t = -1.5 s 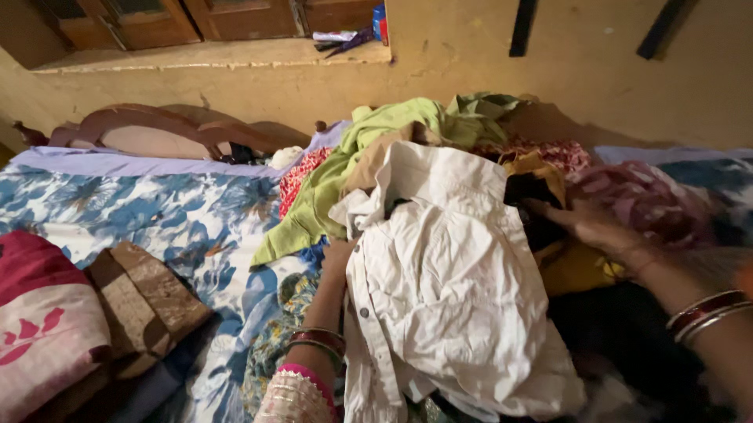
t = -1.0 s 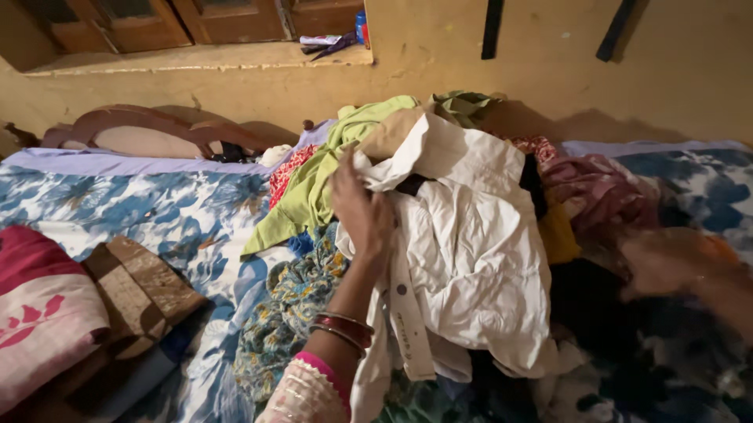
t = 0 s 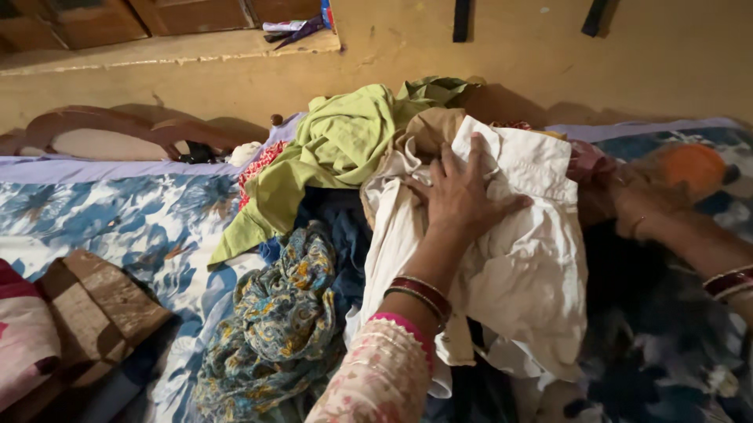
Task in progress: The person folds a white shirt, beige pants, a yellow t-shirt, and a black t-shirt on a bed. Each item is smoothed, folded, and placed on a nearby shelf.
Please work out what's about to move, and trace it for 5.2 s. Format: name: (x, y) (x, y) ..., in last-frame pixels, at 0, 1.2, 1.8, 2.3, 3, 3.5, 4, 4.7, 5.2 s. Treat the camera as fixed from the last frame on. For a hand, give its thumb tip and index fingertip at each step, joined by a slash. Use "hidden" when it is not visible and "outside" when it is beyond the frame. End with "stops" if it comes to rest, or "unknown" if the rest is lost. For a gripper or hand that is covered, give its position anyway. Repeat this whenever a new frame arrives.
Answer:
white button-up shirt: (488, 247) (409, 168) (378, 231) (393, 231) (414, 237) (417, 237) (422, 209) (579, 32) (615, 61)
beige pants: (424, 135) hidden hidden (322, 128) stops
pile of mixed clothes: (376, 229) (241, 176) (236, 282) (152, 330) hidden hidden hidden hidden hidden
clear plastic bottle with orange cap: (665, 179) (666, 203) stops
left hand: (529, 205)/(472, 132) (276, 122)/(287, 120) (273, 170)/(271, 169) (364, 154)/(323, 121) (373, 177)/(341, 143) (352, 138)/(296, 97) (306, 17)/outside outside unknown
right hand: (623, 222)/(613, 182) (454, 108)/(448, 109) (376, 160)/(428, 95) (390, 162)/(400, 126) (455, 150)/(457, 142) (440, 146)/(448, 98) (491, 89)/(500, 76) outside outside

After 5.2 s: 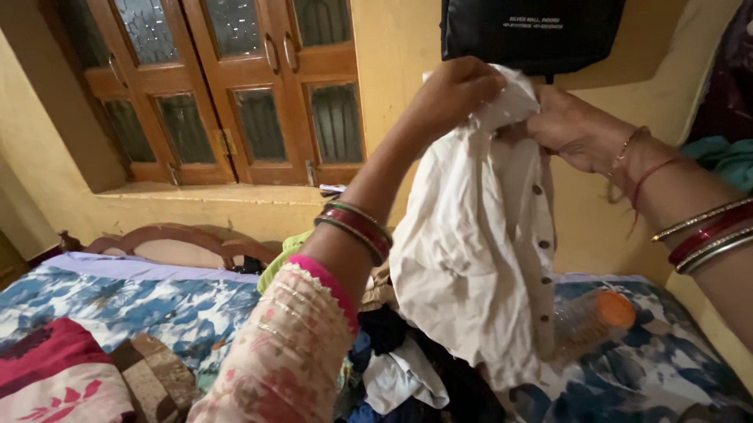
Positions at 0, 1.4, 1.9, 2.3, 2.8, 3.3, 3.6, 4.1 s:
white button-up shirt: (480, 229) (463, 249) (486, 274) (478, 258) (504, 268) (514, 313) (499, 279) (527, 233)
left hand: (500, 80)/(497, 79) (405, 86)/(430, 113) (448, 222)/(452, 215) (447, 203)/(449, 213) (468, 206)/(458, 183) (512, 252)/(505, 245) (483, 201)/(472, 213) (496, 172)/(532, 186)
right hand: (493, 139)/(482, 108) (487, 223)/(478, 221) (504, 193)/(497, 194) (527, 193)/(528, 181) (528, 234)/(538, 216) (525, 245)/(520, 226) (514, 246)/(550, 207) (597, 188)/(522, 202)

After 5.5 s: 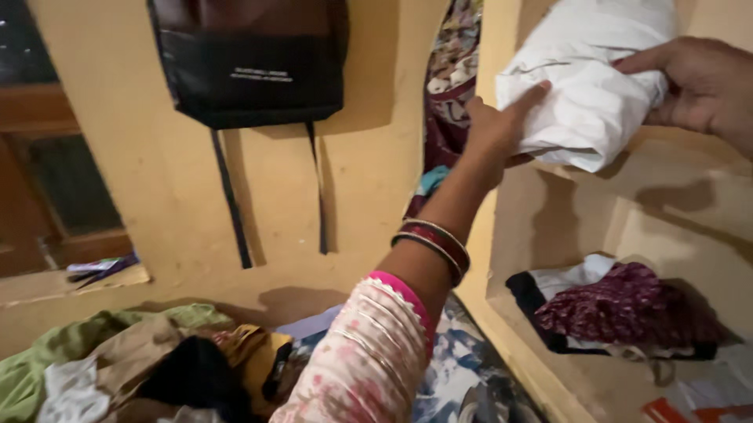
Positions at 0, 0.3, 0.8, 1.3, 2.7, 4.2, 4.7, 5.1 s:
white button-up shirt: (588, 82) (617, 94) (595, 105) (599, 103) (589, 109) (519, 121) hidden hidden
left hand: (543, 89)/(493, 101) (637, 153)/(621, 111) (595, 139)/(607, 116) (634, 141)/(603, 104) (583, 128)/(568, 93) (343, 238)/(331, 198) (217, 295)/(207, 260) (167, 422)/(165, 384)
right hand: (622, 67)/(615, 61) (641, 101)/(644, 107) (646, 123)/(662, 121) (660, 112)/(647, 88) (600, 126)/(608, 89) (350, 247)/(351, 209) (215, 315)/(218, 274) (178, 369)/(185, 329)

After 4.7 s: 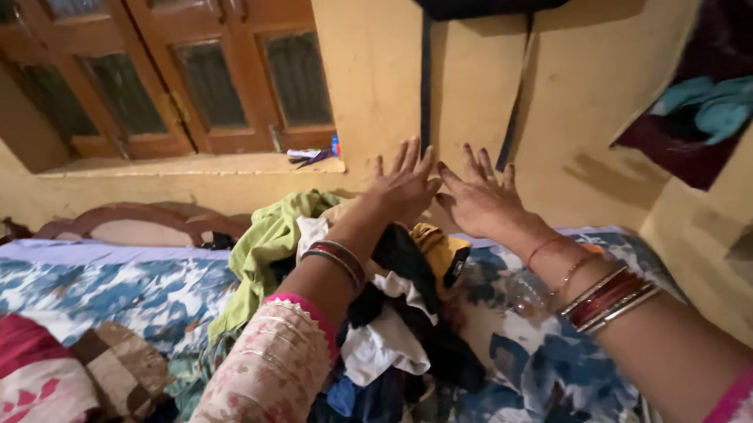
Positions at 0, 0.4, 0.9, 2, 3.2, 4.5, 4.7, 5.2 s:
beige pants: (329, 226) (329, 226) (385, 240) (493, 225) (484, 271) (479, 278) (464, 262) (472, 264)
left hand: (438, 182)/(430, 148) (374, 277)/(369, 249) (359, 217)/(359, 211) (444, 92)/(421, 89) (423, 203)/(430, 196) (434, 201)/(445, 192) (436, 205)/(444, 197) (453, 214)/(457, 198)
right hand: (438, 200)/(442, 163) (393, 239)/(397, 208) (388, 242)/(391, 215) (489, 102)/(468, 135) (484, 179)/(481, 173) (472, 231)/(473, 213) (481, 219)/(479, 203) (489, 223)/(492, 184)

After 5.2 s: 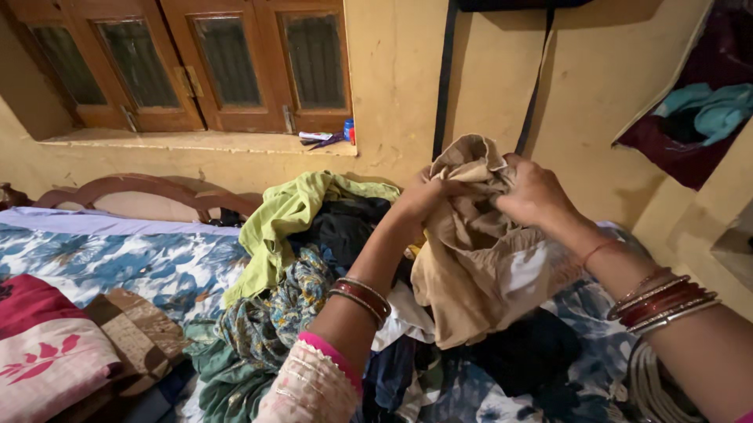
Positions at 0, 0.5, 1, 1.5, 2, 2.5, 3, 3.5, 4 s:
beige pants: (476, 241) (482, 247) (479, 243) (491, 247) (497, 252) (490, 253) (493, 256) (487, 252) (498, 256)
left hand: (465, 189)/(468, 176) (456, 193)/(461, 171) (446, 188)/(446, 165) (461, 200)/(458, 180) (477, 210)/(454, 186) (483, 202)/(484, 197) (463, 200)/(461, 179) (455, 207)/(451, 176) (472, 212)/(464, 189)
right hand: (497, 199)/(501, 164) (488, 208)/(496, 183) (490, 203)/(494, 184) (508, 195)/(499, 188) (519, 204)/(517, 178) (512, 203)/(520, 174) (493, 225)/(510, 186) (490, 213)/(490, 190) (512, 206)/(514, 174)

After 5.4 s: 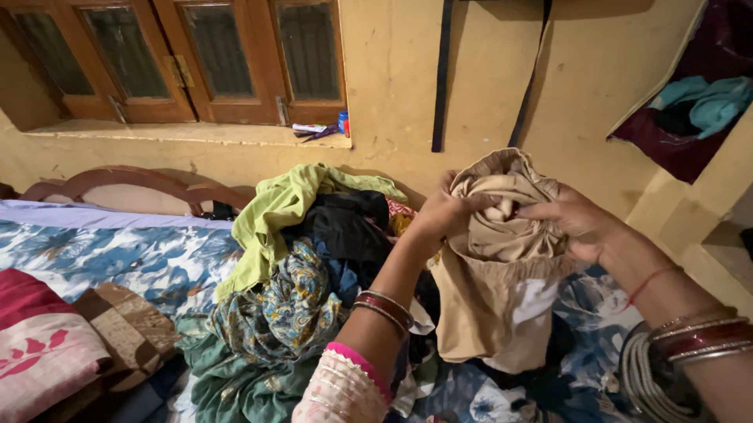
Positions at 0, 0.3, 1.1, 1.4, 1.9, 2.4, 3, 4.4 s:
beige pants: (500, 258) (499, 251) (489, 240) (514, 244) (530, 222) (472, 208) (502, 220) (558, 219)
left hand: (490, 201)/(475, 179) (479, 200)/(453, 178) (432, 153)/(426, 144) (264, 149)/(252, 141) (341, 167)/(337, 158) (443, 129)/(454, 131) (442, 198)/(435, 201) (543, 142)/(530, 127)
right hand: (521, 213)/(509, 189) (520, 191)/(501, 182) (535, 182)/(529, 180) (611, 206)/(604, 207) (561, 110)/(539, 128) (501, 200)/(517, 151) (532, 129)/(520, 134) (590, 168)/(579, 140)

